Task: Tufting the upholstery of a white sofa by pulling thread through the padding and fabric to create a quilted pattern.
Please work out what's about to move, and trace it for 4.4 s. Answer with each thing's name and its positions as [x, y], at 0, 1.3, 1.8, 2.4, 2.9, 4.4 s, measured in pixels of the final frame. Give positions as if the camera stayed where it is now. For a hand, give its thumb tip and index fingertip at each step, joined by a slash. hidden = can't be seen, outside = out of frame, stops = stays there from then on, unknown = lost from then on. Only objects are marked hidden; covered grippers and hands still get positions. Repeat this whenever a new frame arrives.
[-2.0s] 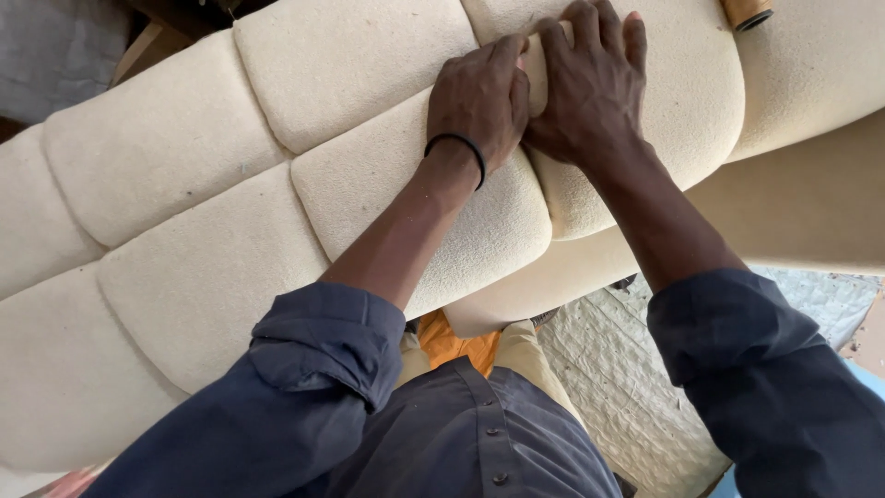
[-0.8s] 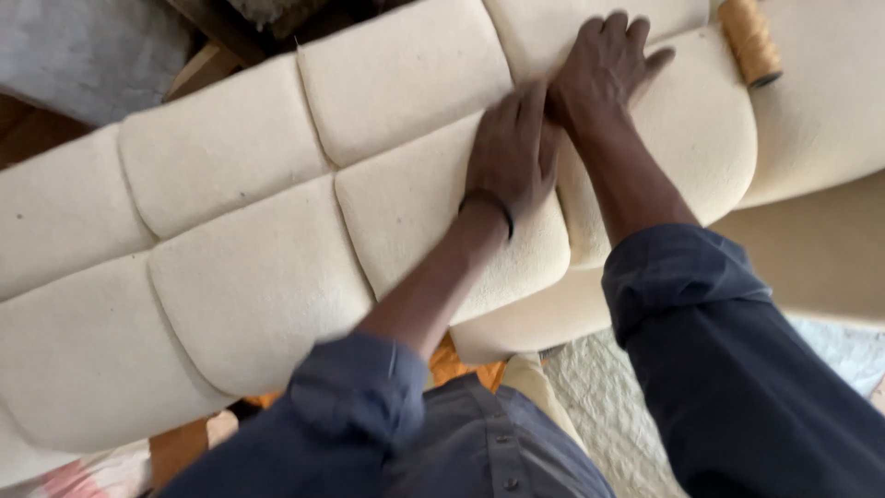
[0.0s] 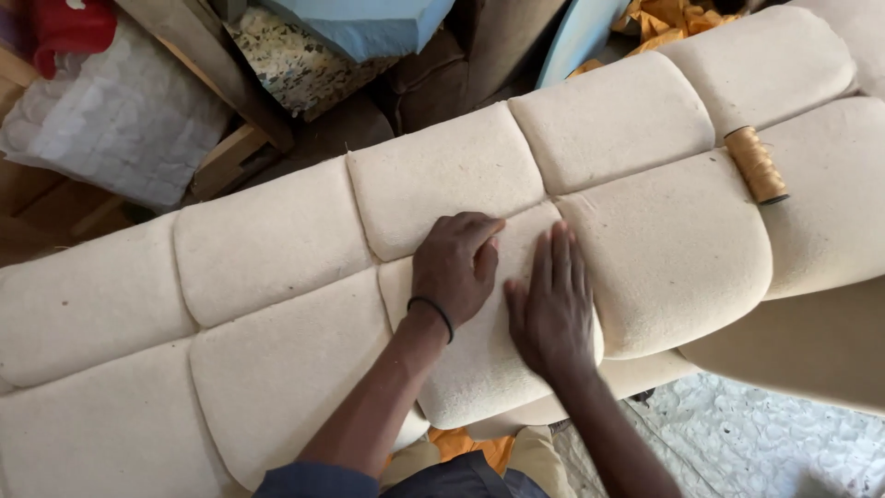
left hand: [491, 238]/[505, 223] [509, 350]/[505, 259] [526, 342]/[512, 261] [561, 368]/[519, 306] [591, 444]/[552, 383] outside
right hand: [506, 281]/[542, 237] outside/[693, 497] [492, 447]/[486, 462] [654, 489]/[629, 477] outside outside

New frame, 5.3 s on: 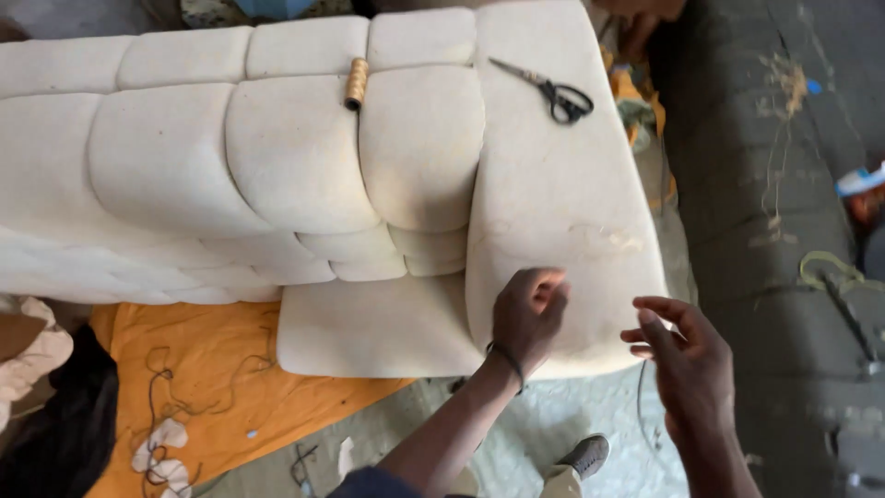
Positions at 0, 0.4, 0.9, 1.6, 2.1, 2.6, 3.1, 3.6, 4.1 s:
curved upholstery needle with thread: hidden [574, 233] [590, 200] [475, 249] [392, 140] [290, 130] hidden hidden hidden
left hand: [565, 285]/[563, 273] [583, 303]/[573, 295] [605, 312]/[579, 299] [582, 297]/[503, 313] [541, 223]/[487, 252] [536, 215]/[494, 247] [498, 262]/[482, 261] unknown
right hand: [641, 311]/[635, 302] [593, 230]/[593, 218] [617, 198]/[616, 202] [496, 228]/[494, 242] [404, 119]/[403, 126] [304, 117]/[297, 121] [362, 318]/[360, 323] [334, 251]/[346, 243] [324, 238]/[318, 238]

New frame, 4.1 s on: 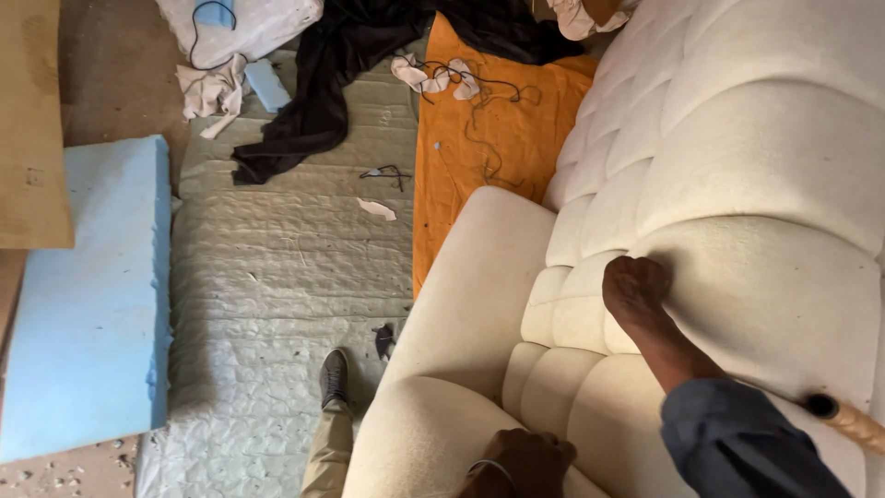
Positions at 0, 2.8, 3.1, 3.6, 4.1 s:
left hand: outside/[570, 490] outside/[778, 69] [790, 118]/[826, 141] [781, 173]/[870, 192] [792, 163]/[880, 181]
right hand: [621, 279]/[621, 272] [753, 162]/[732, 192] [868, 152]/[840, 201] [750, 172]/[744, 217] unknown

